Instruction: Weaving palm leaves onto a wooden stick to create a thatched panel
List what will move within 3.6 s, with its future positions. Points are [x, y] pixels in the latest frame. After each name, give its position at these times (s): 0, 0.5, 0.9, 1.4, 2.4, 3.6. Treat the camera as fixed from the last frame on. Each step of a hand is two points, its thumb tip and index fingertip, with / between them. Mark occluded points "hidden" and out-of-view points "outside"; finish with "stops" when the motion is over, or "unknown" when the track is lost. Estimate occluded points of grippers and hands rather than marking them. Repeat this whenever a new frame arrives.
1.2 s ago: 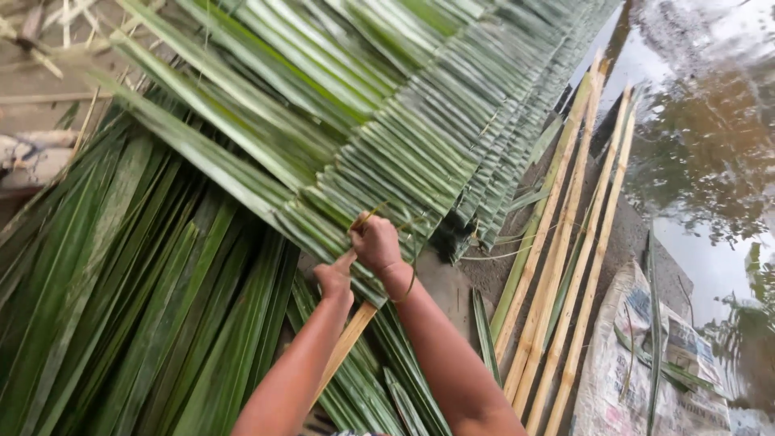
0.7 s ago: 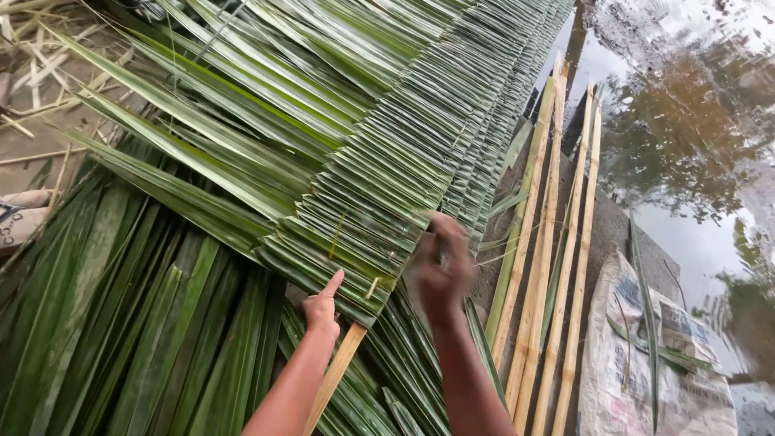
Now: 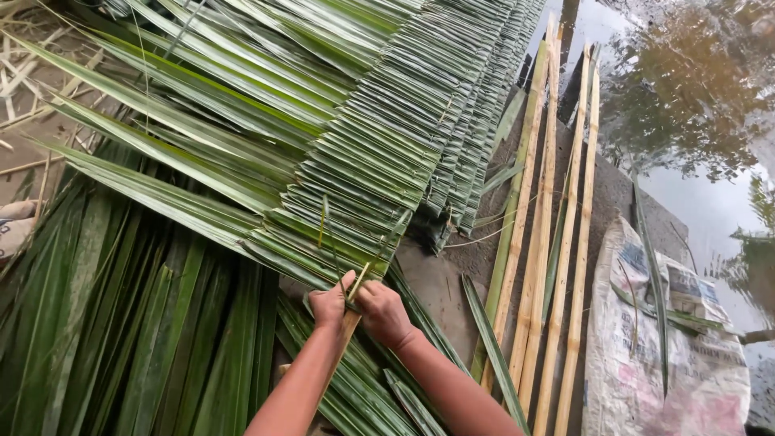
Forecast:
thin binding strip: [360, 280] [344, 288] [346, 295] [350, 328] [334, 379] [170, 368]
palm leaf panel on wooden stick: [363, 163] [367, 164] [364, 162] [359, 177] [361, 180] [369, 165]
left hand: [353, 269]/[345, 288] [338, 285]/[345, 275] [351, 271]/[326, 295] [353, 276]/[344, 295] [352, 270]/[327, 296] [327, 328]/[345, 353]
right hand: [357, 298]/[361, 303] [338, 310]/[334, 307] [341, 318]/[351, 350] [327, 329]/[344, 329] [310, 345]/[328, 360] [380, 297]/[381, 255]

